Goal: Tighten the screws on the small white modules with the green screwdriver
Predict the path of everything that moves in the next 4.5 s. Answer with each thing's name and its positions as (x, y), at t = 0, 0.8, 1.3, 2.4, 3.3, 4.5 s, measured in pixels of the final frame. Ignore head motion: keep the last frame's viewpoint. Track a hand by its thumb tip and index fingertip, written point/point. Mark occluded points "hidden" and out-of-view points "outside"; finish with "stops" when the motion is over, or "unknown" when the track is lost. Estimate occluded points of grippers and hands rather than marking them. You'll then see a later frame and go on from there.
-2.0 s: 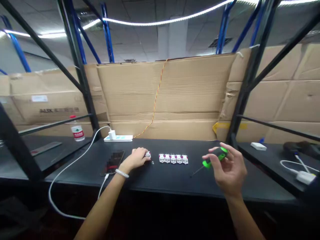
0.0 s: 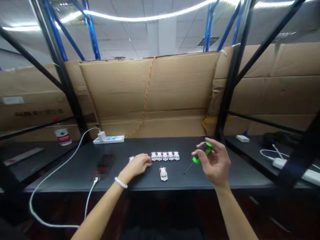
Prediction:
green and black screwdriver: (201, 153) (201, 154) (190, 167) (182, 186) (183, 168) (188, 165)
left hand: (149, 164)/(150, 167) (149, 163)/(151, 168) (153, 168)/(156, 174) (164, 171)/(160, 175) (161, 165)/(163, 170) (164, 172)/(163, 175)
right hand: (197, 151)/(205, 140) (197, 151)/(204, 140) (183, 170)/(180, 152) (168, 175)/(165, 176) (170, 165)/(170, 160) (177, 162)/(175, 160)

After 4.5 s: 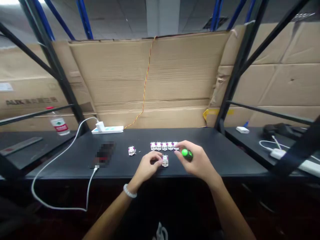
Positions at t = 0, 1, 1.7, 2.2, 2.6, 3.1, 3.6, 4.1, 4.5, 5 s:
green and black screwdriver: (187, 155) (171, 162) (173, 169) (175, 171) (176, 173) (177, 172) (178, 172) (177, 172) (176, 170) (196, 152)
left hand: (163, 161)/(162, 164) (163, 161)/(165, 162) (164, 167)/(169, 159) (165, 167)/(169, 160) (165, 167)/(169, 160) (166, 167)/(169, 160) (166, 165)/(169, 163) (166, 165)/(167, 166) (166, 164)/(170, 164) (166, 165)/(168, 166)
right hand: (176, 152)/(174, 150) (169, 163)/(164, 162) (172, 165)/(165, 166) (173, 167)/(165, 167) (174, 169)/(167, 170) (177, 169)/(167, 170) (178, 169)/(166, 168) (180, 169)/(168, 170) (180, 168)/(169, 169) (199, 151)/(192, 146)

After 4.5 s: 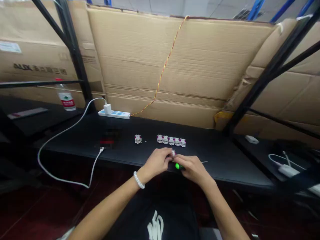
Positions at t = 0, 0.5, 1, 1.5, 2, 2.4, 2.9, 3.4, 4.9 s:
green and black screwdriver: (180, 166) (211, 153) (199, 143) (200, 143) (201, 143) (201, 142) (202, 143) (201, 144) (189, 138)
left hand: (170, 158)/(175, 159) (171, 160)/(173, 161) (172, 161)/(173, 161) (172, 161)/(173, 160) (172, 161)/(173, 161) (175, 160)/(174, 160) stops
right hand: (184, 165)/(172, 164) (216, 153)/(206, 146) (206, 139)/(199, 137) (206, 138)/(199, 137) (207, 139)/(200, 137) (208, 139)/(201, 137) (209, 139)/(201, 137) (206, 139)/(200, 137) (193, 136)/(188, 124)

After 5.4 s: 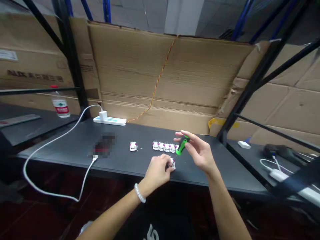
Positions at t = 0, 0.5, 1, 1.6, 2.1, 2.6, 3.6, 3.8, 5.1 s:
right hand: (184, 143)/(179, 133) (182, 145)/(180, 134) (181, 147)/(182, 139) (186, 145)/(181, 130) (181, 148)/(178, 135) (181, 148)/(180, 136) (184, 147)/(182, 132) (182, 148)/(181, 135) (184, 143)/(179, 129)

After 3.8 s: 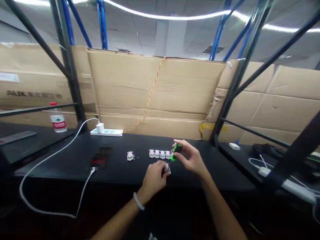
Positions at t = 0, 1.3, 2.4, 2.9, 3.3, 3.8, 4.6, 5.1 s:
left hand: (166, 173)/(167, 174) (164, 175)/(168, 173) (163, 175)/(169, 171) (163, 174)/(169, 172) (163, 174)/(168, 172) (166, 175)/(168, 176) (165, 179)/(170, 176) (165, 180)/(170, 175)
right hand: (174, 153)/(173, 141) (176, 149)/(171, 136) (169, 151)/(170, 146) (171, 144)/(171, 148) (172, 143)/(170, 144) (171, 149)/(171, 146) (169, 149)/(169, 146) (171, 154)/(166, 141)

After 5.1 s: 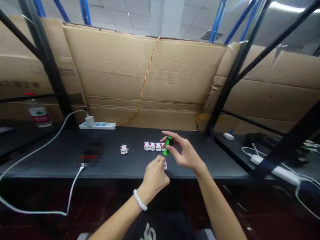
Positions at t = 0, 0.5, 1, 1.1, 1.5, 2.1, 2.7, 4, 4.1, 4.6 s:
green and black screwdriver: (167, 147) (166, 146) (172, 143) (183, 139) (191, 147) (195, 145) (192, 146) (190, 147) stops
small white module: (165, 164) (164, 164) (163, 165) (161, 165) (158, 164) stops
left hand: (161, 172)/(166, 167) (159, 168)/(163, 169) (160, 169)/(163, 169) (160, 169)/(162, 169) (157, 167)/(158, 169) (145, 151)/(149, 152) (131, 153)/(134, 155) (137, 152)/(140, 157) stops
right hand: (167, 147)/(162, 133) (163, 146)/(161, 137) (173, 141)/(171, 129) (184, 138)/(184, 126) (192, 145)/(191, 135) (197, 142)/(197, 133) (193, 144)/(193, 135) (191, 145)/(190, 137) stops

